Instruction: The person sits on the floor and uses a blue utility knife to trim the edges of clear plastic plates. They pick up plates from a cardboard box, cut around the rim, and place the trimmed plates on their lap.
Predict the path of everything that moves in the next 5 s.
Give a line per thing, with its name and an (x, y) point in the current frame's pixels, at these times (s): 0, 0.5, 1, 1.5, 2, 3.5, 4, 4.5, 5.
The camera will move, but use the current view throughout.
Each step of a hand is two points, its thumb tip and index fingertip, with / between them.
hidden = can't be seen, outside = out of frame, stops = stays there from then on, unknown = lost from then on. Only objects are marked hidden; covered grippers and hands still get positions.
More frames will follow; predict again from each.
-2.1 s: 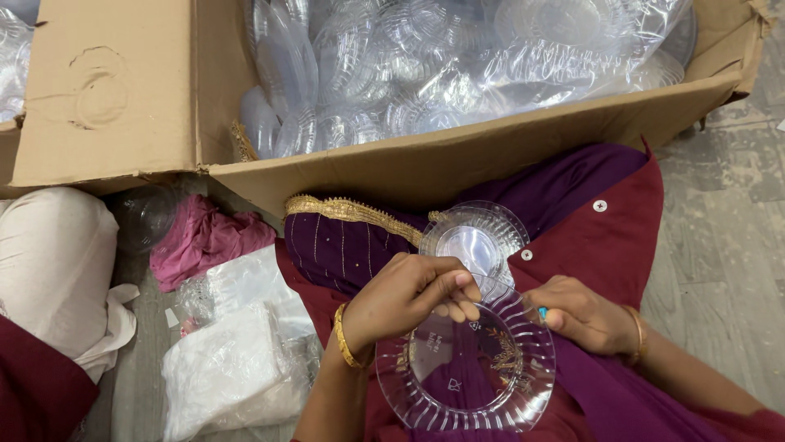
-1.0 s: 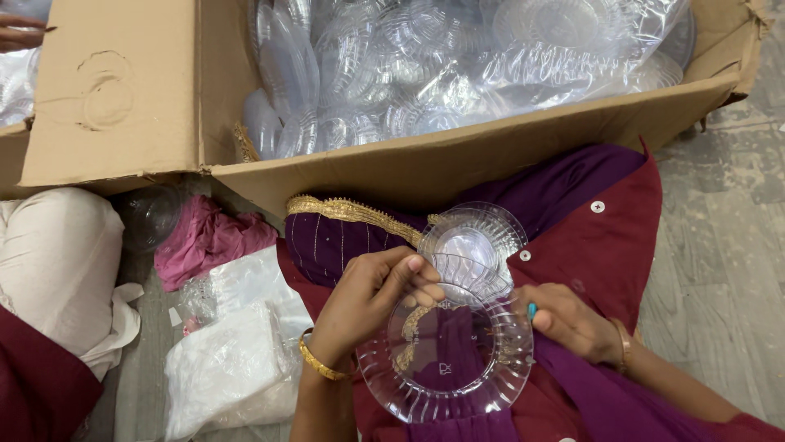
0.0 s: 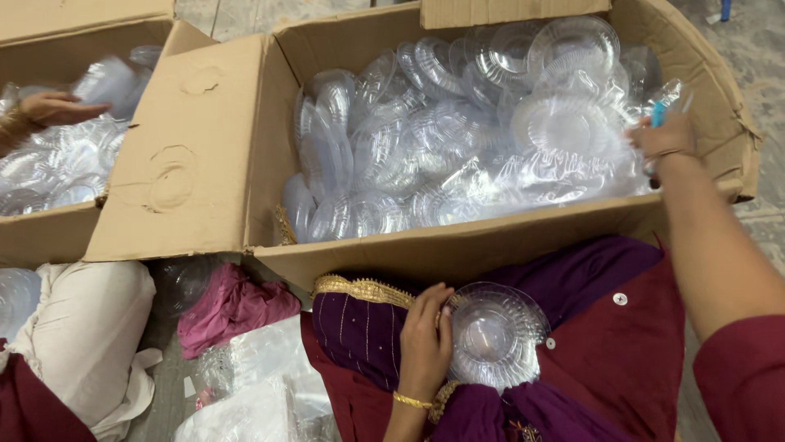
blue utility knife: (656, 123) (617, 281) (624, 306) (645, 274) (628, 125) (661, 223) (667, 120) (637, 291) (630, 301)
clear plastic plate: hidden (513, 250) (507, 262) (519, 285) (494, 333) hidden hidden hidden hidden
clear plastic plate: hidden hidden hidden hidden hidden (506, 320) (505, 337) hidden hidden
clear plastic plate: hidden hidden hidden hidden hidden hidden (602, 117) (530, 262) (519, 341)
left hand: (445, 308)/(449, 291) (482, 277)/(461, 240) (467, 299)/(450, 256) (475, 307)/(470, 268) (468, 326)/(461, 291) (454, 329)/(451, 285) (505, 302)/(506, 272) (472, 273)/(463, 235) (454, 300)/(447, 254)
right hand: (618, 124)/(632, 114) (579, 264)/(589, 246) (594, 284)/(581, 272) (603, 255)/(600, 245) (600, 131)/(633, 108) (630, 193)/(623, 194) (646, 116)/(670, 87) (598, 260)/(598, 225) (626, 288)/(597, 259)

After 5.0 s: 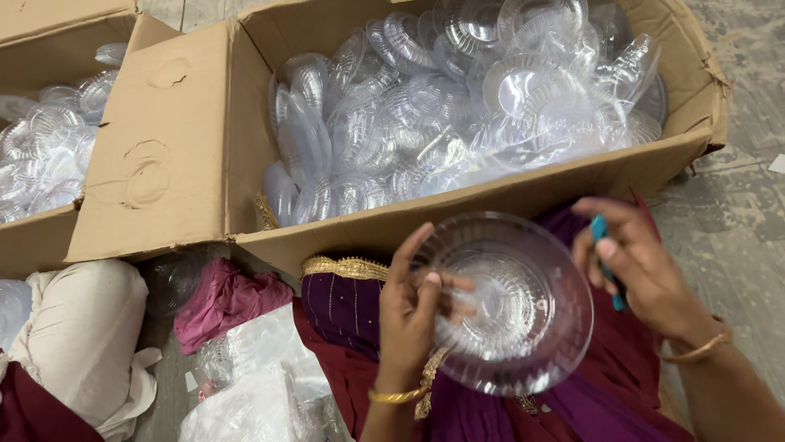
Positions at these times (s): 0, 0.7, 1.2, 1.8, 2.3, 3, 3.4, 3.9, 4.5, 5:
blue utility knife: (606, 255) (577, 331) (561, 277) (540, 301) (541, 308) (546, 311) (548, 311) (533, 311) (566, 321) (574, 339)
clear plastic plate: (500, 303) (510, 394) (528, 394) (541, 399) (537, 407) (535, 408) (535, 411) (529, 409) (517, 409) (507, 412)
left hand: (435, 269)/(426, 225) (454, 334)/(472, 305) (487, 323)/(488, 314) (524, 331)/(524, 338) (522, 340)/(530, 335) (517, 343)/(524, 345) (514, 342)/(527, 331) (510, 334)/(530, 322) (481, 334)/(490, 348) (469, 339)/(477, 355)
right hand: (601, 243)/(574, 219) (592, 337)/(555, 346) (607, 325)/(565, 304) (674, 375)/(522, 330) (654, 373)/(527, 343) (646, 371)/(565, 321) (643, 368)/(581, 307) (666, 401)/(504, 336) (636, 388)/(583, 325) (590, 345)/(584, 347)

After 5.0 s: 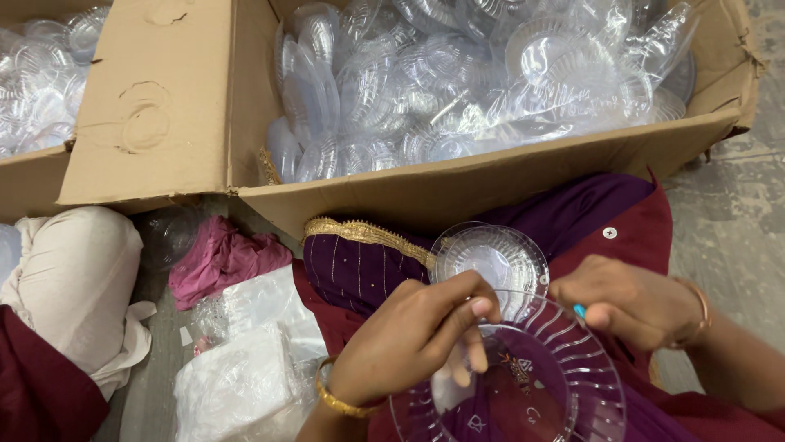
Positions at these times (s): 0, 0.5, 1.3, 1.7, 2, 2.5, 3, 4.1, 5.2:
blue utility knife: (580, 312) (608, 332) outside (642, 202) (607, 249) (657, 100) (737, 47) (665, 235) (696, 87)
clear plastic plate: (508, 378) (458, 343) (490, 273) hidden hidden hidden hidden hidden hidden
clear plastic plate: hidden hidden (682, 39) (529, 186) (510, 180) (505, 262) (493, 275) hidden hidden
clear plastic plate: hidden hidden hidden hidden hidden hidden (639, 63) (513, 218) hidden
clear plastic plate: hidden hidden hidden hidden hidden hidden (656, 50) (576, 214) (491, 276)
left hand: (479, 304)/(486, 320) (389, 270)/(409, 278) (467, 227)/(468, 200) (488, 218)/(475, 174) (470, 222)/(454, 181) (468, 249)/(470, 225) (483, 205)/(481, 179) (444, 225)/(453, 210) (458, 237)/(462, 216)
right hand: (599, 318)/(588, 321) (623, 341)/(602, 344) (755, 26)/(775, 10) (638, 172)/(616, 159) (604, 238)/(587, 222) (631, 101)/(643, 103) (687, 52)/(696, 59) (626, 208)/(624, 195) (653, 65)/(665, 59)

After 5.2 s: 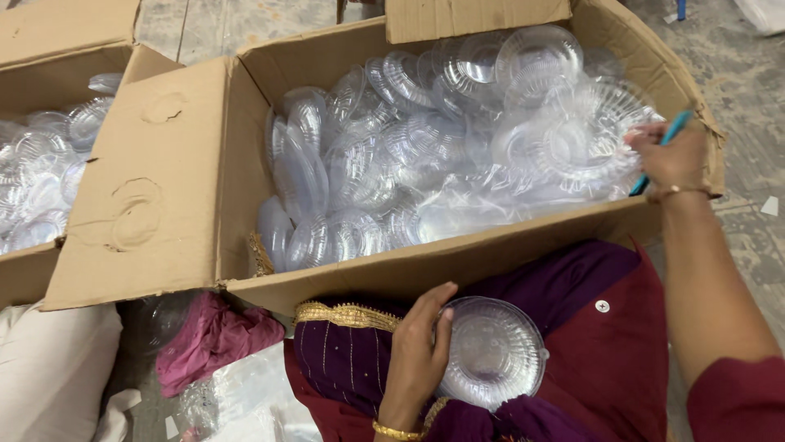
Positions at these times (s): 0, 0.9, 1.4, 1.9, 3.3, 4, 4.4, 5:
blue utility knife: (662, 150) (636, 301) (671, 315) (594, 324) (569, 372) (565, 372) (568, 379) (571, 394)
clear plastic plate: (583, 141) (487, 290) (385, 289) hidden hidden hidden hidden hidden
clear plastic plate: (591, 135) (514, 291) (538, 302) hidden hidden hidden hidden hidden
clear plastic plate: (601, 130) (557, 289) (573, 295) outside outside outside outside outside
left hand: (450, 311)/(453, 287) (441, 288)/(435, 271) (310, 305)/(320, 275) (473, 336)/(486, 354) (490, 365)/(496, 392) (493, 373)/(500, 400) (482, 372)/(494, 399) (468, 375)/(481, 400)
right hand: (619, 131)/(629, 125) (596, 278)/(585, 267) (624, 290)/(619, 278) (598, 348)/(556, 321) outside/(548, 382) outside/(546, 374) outside/(562, 389) outside/(578, 400)

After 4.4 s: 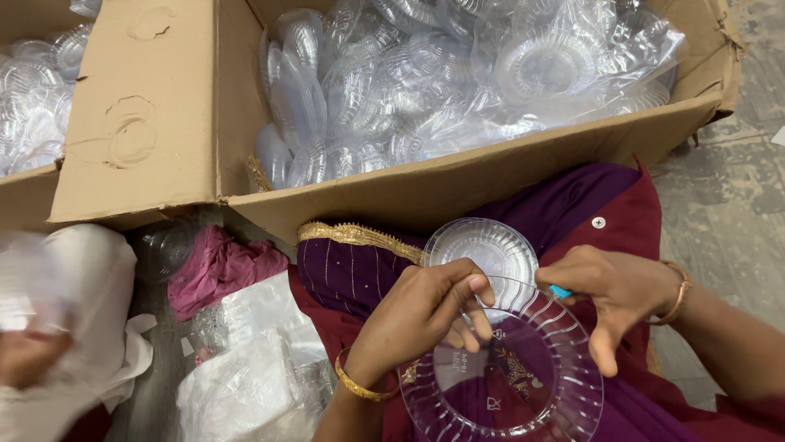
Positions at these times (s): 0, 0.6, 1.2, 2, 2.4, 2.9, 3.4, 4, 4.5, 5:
blue utility knife: (559, 292) (561, 306) (557, 342) (570, 245) (550, 267) (551, 273) (557, 290) (565, 308) (571, 317) (572, 333)
clear plastic plate: (502, 365) (493, 369) (468, 374) (484, 330) (503, 353) (506, 357) (501, 365) (494, 371) (489, 371) (474, 365)
left hand: (477, 278)/(488, 304) (464, 282)/(475, 306) (428, 291)/(444, 313) (447, 259)/(464, 253) (486, 278)/(493, 293) (491, 281)/(496, 297) (480, 293)/(486, 307) (471, 297)/(480, 313) (463, 297)/(474, 313) (428, 286)/(442, 294)
right hand: (615, 375)/(554, 303) (598, 365)/(568, 314) (565, 362)/(555, 340) (574, 262)/(536, 249) (621, 359)/(547, 280) (627, 370)/(506, 268) (612, 383)/(533, 296) (599, 377)/(558, 312) (592, 368)/(565, 326) (581, 344)/(578, 335)

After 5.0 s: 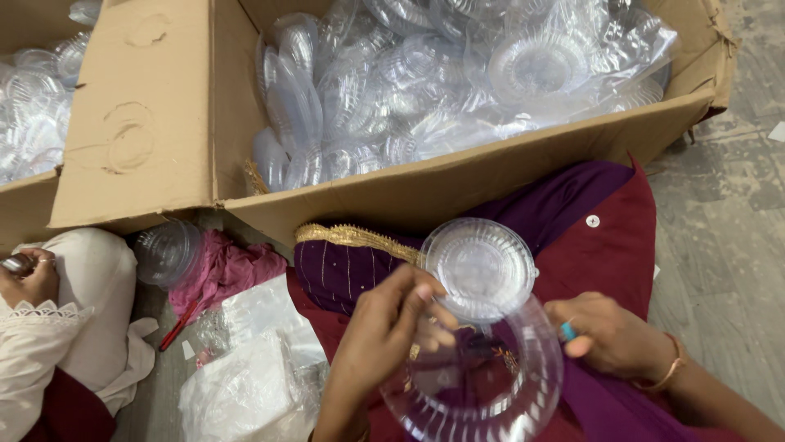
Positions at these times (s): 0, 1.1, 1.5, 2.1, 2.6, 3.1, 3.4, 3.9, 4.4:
blue utility knife: (568, 331) (588, 250) (570, 226) (694, 245) (742, 242) (720, 250) (731, 240) (737, 226) (704, 229)
clear plastic plate: (471, 365) (480, 274) hidden hidden hidden hidden hidden hidden hidden
clear plastic plate: hidden (437, 43) (463, 185) (439, 206) (460, 202) (489, 207) (485, 218) (480, 269) hidden
clear plastic plate: hidden hidden (483, 224) (619, 183) (661, 174) (661, 188) (651, 193) (623, 205) (507, 246)
clear plastic plate: hidden hidden (495, 227) (651, 171) (693, 160) (695, 164) (690, 163) (657, 178) (616, 208)
left hand: (423, 286)/(437, 294) (433, 56)/(434, 41) (415, 194)/(415, 189) (384, 238)/(399, 215) (406, 237)/(415, 207) (442, 238)/(441, 207) (441, 240)/(428, 205) (478, 248)/(455, 207) (451, 233)/(452, 206)
right hand: (576, 343)/(574, 333) (556, 248)/(562, 241) (529, 216)/(540, 184) (687, 187)/(707, 165) (744, 180)/(764, 163) (755, 184)/(762, 171) (736, 185)/(747, 175) (695, 191)/(709, 178) (659, 197)/(673, 180)

